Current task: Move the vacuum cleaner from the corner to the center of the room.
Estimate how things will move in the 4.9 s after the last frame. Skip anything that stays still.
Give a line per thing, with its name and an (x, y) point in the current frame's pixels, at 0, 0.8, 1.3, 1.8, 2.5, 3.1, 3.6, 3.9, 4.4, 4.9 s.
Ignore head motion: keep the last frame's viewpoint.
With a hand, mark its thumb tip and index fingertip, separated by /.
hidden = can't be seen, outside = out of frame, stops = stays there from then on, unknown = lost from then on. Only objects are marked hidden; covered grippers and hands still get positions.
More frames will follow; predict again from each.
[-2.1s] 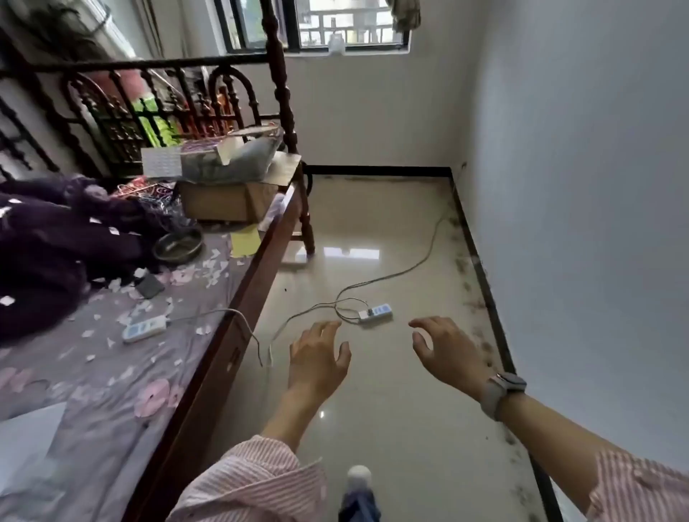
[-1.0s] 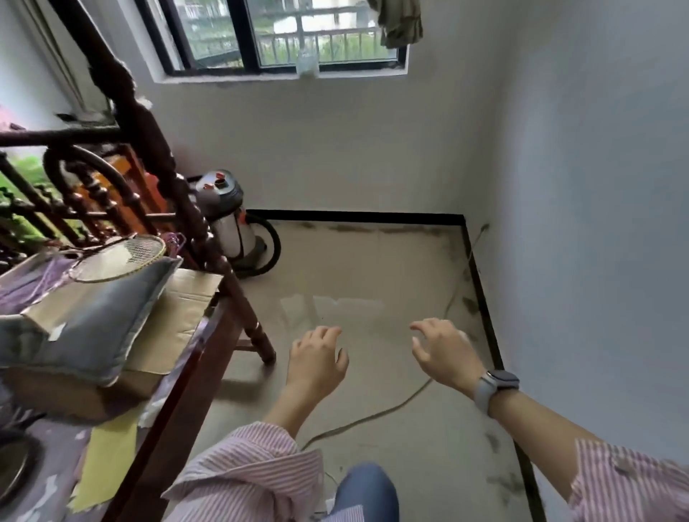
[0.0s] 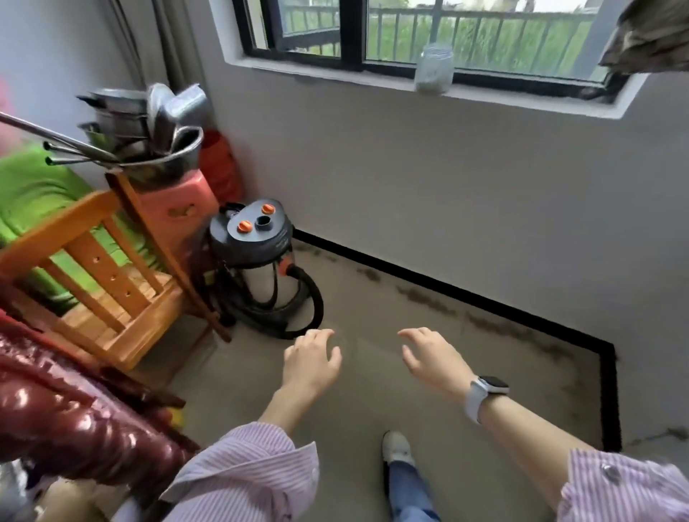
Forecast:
grey canister vacuum cleaner: (258, 260) (258, 260) (258, 260) (265, 256) (290, 250) (308, 258) (317, 283) (318, 303) (318, 329) (334, 382)
left hand: (335, 342)/(330, 326) (248, 214)/(243, 214) (232, 211)/(226, 212) (235, 227)/(233, 229) (264, 230)/(261, 231) (284, 245)/(283, 243) (279, 265)/(281, 265) (290, 277)/(286, 282) (323, 296)/(306, 293) (340, 356)/(326, 350)
right hand: (402, 341)/(397, 329) (294, 196)/(288, 199) (259, 196)/(258, 198) (234, 216)/(236, 203) (260, 219)/(254, 210) (282, 226)/(281, 216) (298, 248)/(303, 235) (314, 266)/(307, 259) (314, 273)/(299, 278) (340, 325)/(319, 332)

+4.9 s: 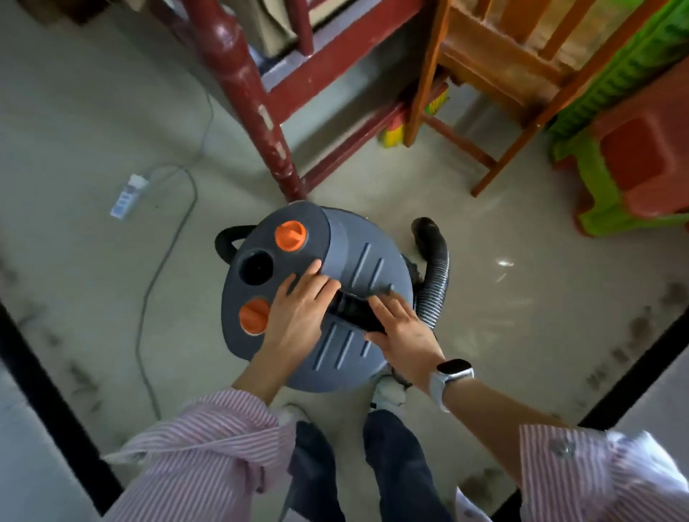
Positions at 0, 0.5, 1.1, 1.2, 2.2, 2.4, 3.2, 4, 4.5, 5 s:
grey canister vacuum cleaner: (319, 296) (209, 260) (145, 196) (140, 186) (114, 145) stops
black power cord with plug: hidden (303, 316) (303, 316) (303, 316) (303, 316) (303, 316) (303, 316) (303, 316) (149, 261) (120, 259)
black ribbed hose with nozzle: (435, 274) (435, 274) (435, 274) (435, 274) (435, 274) (240, 231) (179, 209) (166, 203) stops
left hand: (305, 307)/(328, 289) (186, 316)/(165, 271) (74, 222)/(52, 176) (65, 213)/(45, 166) (73, 207)/(71, 179) (100, 221)/(87, 185) (125, 220)/(128, 218) (130, 260)/(124, 239) (142, 243)/(147, 227) (108, 267)/(106, 269)
right hand: (365, 328)/(369, 289) (226, 286)/(237, 250) (121, 214)/(144, 186) (115, 207)/(139, 178) (165, 192)/(168, 159) (185, 186)/(181, 160) (182, 193)/(185, 165) (154, 247)/(167, 234) (157, 247)/(160, 238) (177, 275)/(179, 264)

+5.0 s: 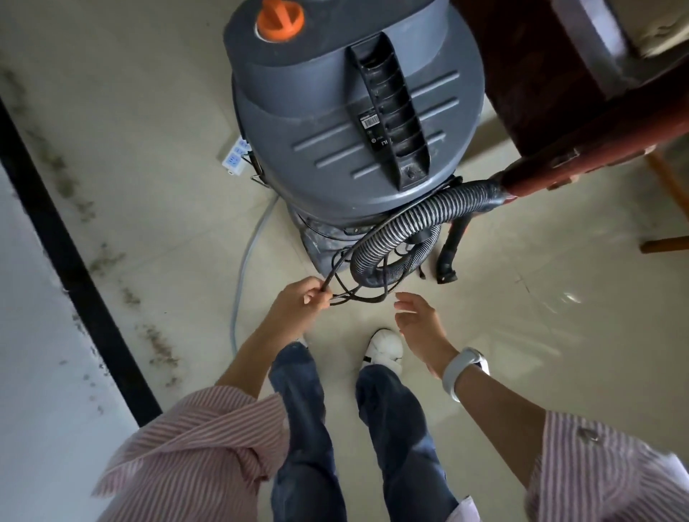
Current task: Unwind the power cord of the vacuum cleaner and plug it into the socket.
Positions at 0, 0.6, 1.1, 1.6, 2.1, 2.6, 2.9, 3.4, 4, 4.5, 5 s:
black power cord with plug: (350, 288) (319, 304) (351, 349) (373, 323) (384, 319) (505, 294) (496, 299) (455, 251) (436, 308) (424, 279) (438, 219)
left hand: (329, 294)/(331, 299) (275, 313)/(282, 322) (370, 310)/(365, 319) (377, 308)/(390, 311) (358, 306)/(373, 310) (394, 250)/(402, 241) (407, 237)/(425, 239) (430, 312)/(433, 313) (430, 192)/(456, 209) (338, 324)/(385, 315) (329, 251)/(356, 254)
right hand: (400, 316)/(394, 296) (363, 296)/(366, 293) (360, 347)/(359, 337) (431, 324)/(420, 319) (446, 277)/(436, 268) (565, 301)/(561, 298) (504, 359)/(496, 357) (496, 196)/(468, 206) (421, 375)/(412, 386) (479, 193)/(487, 193) (546, 98)/(568, 75)

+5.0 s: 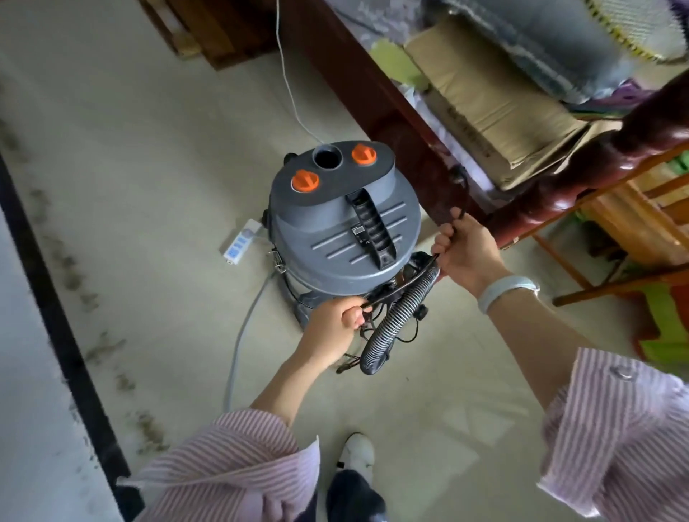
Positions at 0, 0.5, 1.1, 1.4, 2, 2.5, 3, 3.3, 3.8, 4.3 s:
black power cord with plug: (407, 284) (248, 373) (45, 168) (30, 78) (121, 38) (181, 172) (239, 279) (238, 284) (234, 281) (233, 278)
left hand: (349, 306)/(364, 308) (184, 373)/(199, 373) (68, 201)/(75, 183) (32, 97)/(41, 111) (119, 43)/(132, 53) (181, 169)/(191, 175) (234, 225)/(252, 226) (240, 233)/(257, 235) (238, 229)/(255, 234) (239, 226)/(253, 234)
right hand: (448, 225)/(454, 218) (307, 293)/(288, 294) (110, 198)/(81, 197) (79, 111)/(60, 111) (145, 78)/(126, 64) (182, 183)/(182, 184) (232, 248)/(241, 256) (241, 255)/(243, 257) (240, 253)/(238, 257) (239, 241)/(240, 247)

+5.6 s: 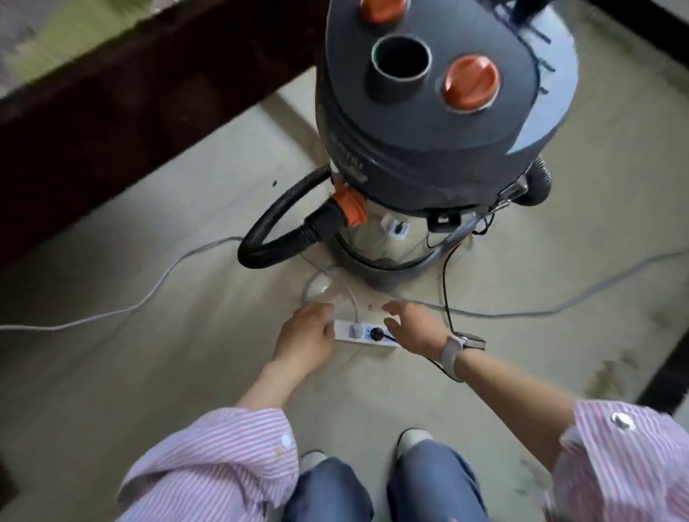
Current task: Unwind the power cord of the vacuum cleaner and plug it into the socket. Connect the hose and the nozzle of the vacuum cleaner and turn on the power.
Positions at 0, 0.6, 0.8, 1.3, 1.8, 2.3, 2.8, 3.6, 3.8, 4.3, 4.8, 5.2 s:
black ribbed hose with nozzle: (264, 248) (264, 248) (264, 248) (245, 215) (212, 200) (216, 180) (200, 171) (169, 107) (166, 121) (102, 68) outside outside
left hand: (326, 319)/(331, 304) (304, 27)/(321, 27) (299, 67)/(310, 68) (239, 246)/(236, 246) (234, 230)/(229, 234) (226, 275)/(229, 250) (223, 140)/(225, 140) (224, 26)/(234, 53) (238, 52)/(245, 57) (45, 107)/(113, 69) outside outside
right hand: (388, 314)/(383, 301) (463, 33)/(440, 32) (421, 83)/(392, 82) (275, 259)/(283, 240) (269, 229)/(270, 246) (200, 155)/(203, 161) (222, 204)/(227, 206) (124, 119)/(160, 124) (205, 150)/(211, 154) outside outside outside

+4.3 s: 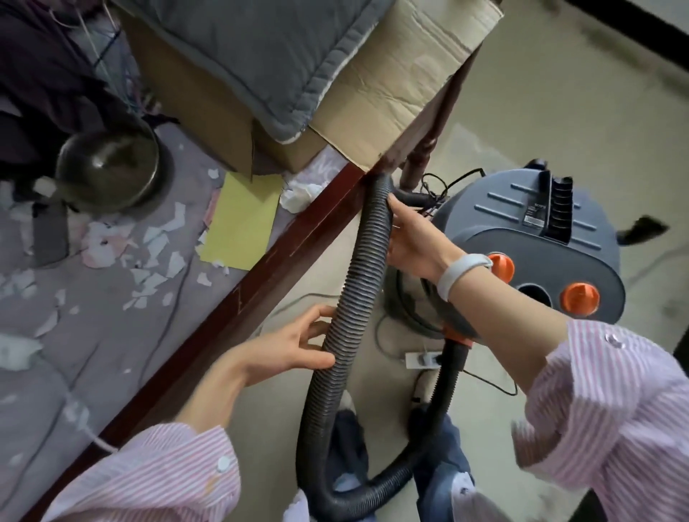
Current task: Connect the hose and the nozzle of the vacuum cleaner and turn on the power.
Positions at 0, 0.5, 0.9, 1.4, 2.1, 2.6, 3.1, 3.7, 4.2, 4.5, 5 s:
black ribbed hose with nozzle: (350, 323) (376, 290) (392, 247) (408, 247) (408, 263) (428, 310) (405, 319) (359, 367) (440, 371) (521, 402) (526, 403)
left hand: (336, 359)/(351, 318) (397, 202)/(409, 227) (432, 222)/(448, 200) (402, 221)/(403, 219) (417, 278)/(415, 239) (375, 281)/(378, 283) (423, 261)/(415, 256) (357, 421)/(340, 356) (404, 442)/(414, 392) (511, 438)/(510, 400) (498, 434)/(517, 408)
right hand: (386, 200)/(370, 216) (390, 251)/(386, 255) (494, 185)/(481, 194) (452, 175)/(448, 185) (481, 166)/(456, 198) (427, 271)/(418, 272) (432, 354)/(419, 348) (378, 232)/(381, 244) (492, 288)/(501, 285) (541, 360)/(550, 361) (647, 383)/(636, 384)

